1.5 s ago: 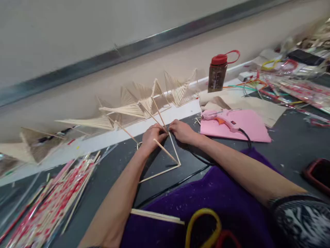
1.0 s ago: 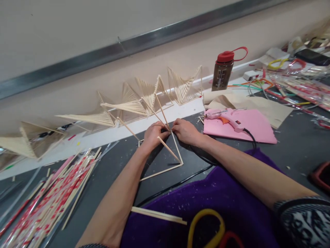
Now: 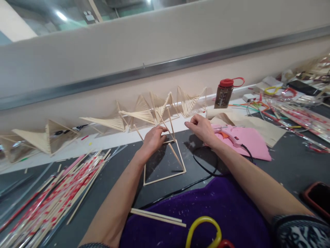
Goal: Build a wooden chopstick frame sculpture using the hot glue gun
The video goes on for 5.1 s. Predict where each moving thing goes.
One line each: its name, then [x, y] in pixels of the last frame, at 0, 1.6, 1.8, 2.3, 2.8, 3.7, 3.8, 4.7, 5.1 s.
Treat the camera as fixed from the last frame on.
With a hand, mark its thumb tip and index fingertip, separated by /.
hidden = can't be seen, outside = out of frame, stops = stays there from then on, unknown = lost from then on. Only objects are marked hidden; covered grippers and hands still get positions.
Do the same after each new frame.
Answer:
pair of wooden chopsticks: [158, 217] [158, 217] [158, 217] [158, 217] [158, 217] [161, 209] [162, 207] [155, 212] [163, 143]
left hand: [165, 135]/[168, 132] outside outside outside [91, 241]/[106, 233] [109, 209]/[113, 209] [102, 211]/[107, 214] [112, 190]/[111, 198] [110, 167]/[117, 155]
right hand: [187, 123]/[191, 126] [191, 113]/[196, 115] [193, 104]/[199, 116] [192, 132]/[191, 126] [168, 185]/[168, 189] [148, 234]/[154, 224] [150, 232]/[154, 221] [155, 219]/[157, 218] [144, 191]/[142, 187]

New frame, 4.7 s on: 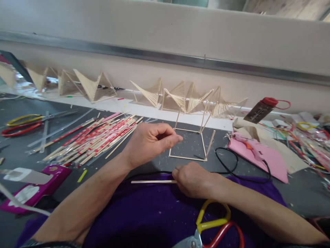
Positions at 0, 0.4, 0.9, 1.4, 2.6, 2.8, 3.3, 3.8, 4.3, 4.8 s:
pair of wooden chopsticks: [160, 182] [192, 127] [185, 148] [160, 121] [172, 128] [169, 125] [173, 130] [173, 134] stops
left hand: [182, 139]/[175, 145] [173, 124]/[175, 119] [193, 145]/[195, 144] [162, 115]/[163, 116] [180, 133]/[181, 133] [178, 131]/[178, 131] [177, 138]/[179, 139] [176, 141]/[178, 143] [177, 143]/[179, 145] [176, 144]/[180, 146]
right hand: [179, 180]/[178, 181] [194, 152]/[186, 150] [183, 155]/[186, 167] [186, 168]/[197, 175] [183, 155]/[186, 164] [184, 163]/[186, 170] [183, 182]/[178, 185] [180, 184]/[177, 185] stops

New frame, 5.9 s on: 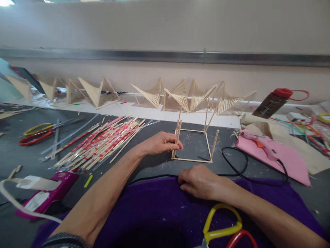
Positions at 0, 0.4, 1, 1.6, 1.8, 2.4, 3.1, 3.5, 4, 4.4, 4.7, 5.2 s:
pink hot glue gun: [260, 142] [260, 142] [260, 142] [260, 142] [260, 142] [260, 142] [260, 142] [260, 142] [260, 142] [267, 143] [266, 141] [273, 129]
right hand: [183, 188]/[180, 187] [184, 188]/[181, 186] [184, 188]/[180, 184] [180, 186]/[179, 182] [181, 185]/[179, 181] [181, 185]/[180, 183] [182, 186]/[182, 184] [182, 186]/[182, 184] [235, 169]/[238, 172] [270, 143]/[274, 148] [267, 145]/[270, 148] [275, 133]/[277, 137]

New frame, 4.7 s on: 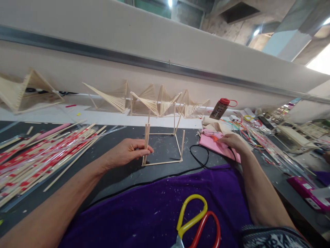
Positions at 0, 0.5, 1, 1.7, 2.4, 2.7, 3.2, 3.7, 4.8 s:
pair of wooden chopsticks: [146, 144] [146, 144] [146, 143] [146, 143] [146, 143] [146, 143] [140, 136] [132, 133] [136, 135]
pink hot glue gun: [219, 138] [222, 128] [232, 116] [223, 121] [268, 108] [256, 105] [211, 137] [178, 155] [174, 159]
left hand: [150, 152]/[152, 154] [150, 151]/[152, 154] [150, 151]/[153, 153] [151, 151]/[152, 153] [151, 150]/[152, 152] [150, 150]/[153, 152] [146, 145]/[150, 145] [139, 136]/[141, 139] [144, 140]/[145, 144]
right hand: [220, 141]/[222, 143] [223, 131]/[225, 134] [229, 121]/[229, 121] [222, 126]/[226, 124] [258, 116]/[266, 113] [253, 115]/[251, 111] [211, 152]/[204, 149] [178, 173]/[180, 175] [175, 176]/[175, 170]

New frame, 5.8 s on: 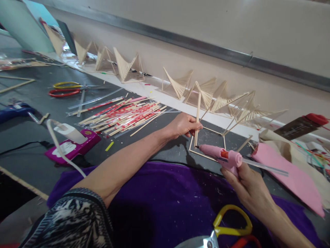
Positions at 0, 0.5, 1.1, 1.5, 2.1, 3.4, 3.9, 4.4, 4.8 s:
pink hot glue gun: [226, 156] [225, 157] [223, 159] [221, 160] [220, 161] [214, 165] [209, 165] [206, 168] [211, 167]
left hand: [203, 126]/[201, 132] [204, 128]/[201, 133] [204, 128]/[201, 135] [205, 130]/[200, 136] [205, 129]/[199, 135] [200, 127]/[197, 133] [202, 128]/[197, 135] [199, 125]/[196, 132] [197, 124]/[195, 128]
right hand: [225, 170]/[232, 178] [226, 171]/[225, 170] [223, 173]/[229, 179] [222, 173]/[221, 171] [222, 173]/[223, 177] [217, 173]/[211, 161] [214, 174]/[210, 161] [211, 176]/[207, 162] [215, 176]/[211, 162]

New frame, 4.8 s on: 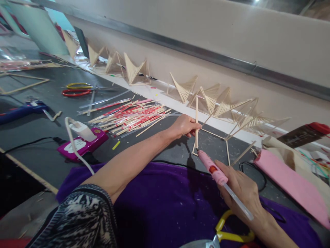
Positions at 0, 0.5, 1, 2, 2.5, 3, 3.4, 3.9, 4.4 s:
pair of wooden chopsticks: [197, 123] [195, 118] [198, 121] [199, 118] [199, 120] [204, 122] [205, 122] [205, 122] [206, 126]
pink hot glue gun: [214, 170] [235, 158] [235, 157] [240, 156] [259, 162] outside [298, 168] [295, 169] [291, 169]
left hand: [201, 127]/[199, 131] [201, 122]/[198, 126] [205, 123]/[204, 127] [205, 122]/[205, 125] [204, 124]/[203, 127] [211, 129]/[208, 131] [211, 129]/[209, 131] [211, 130]/[209, 131] [209, 135]/[210, 138]
right hand: [218, 179]/[215, 165] [231, 172]/[226, 169] [231, 170]/[225, 171] [235, 172]/[231, 177] [247, 177]/[242, 179] outside [295, 164]/[295, 167] unknown

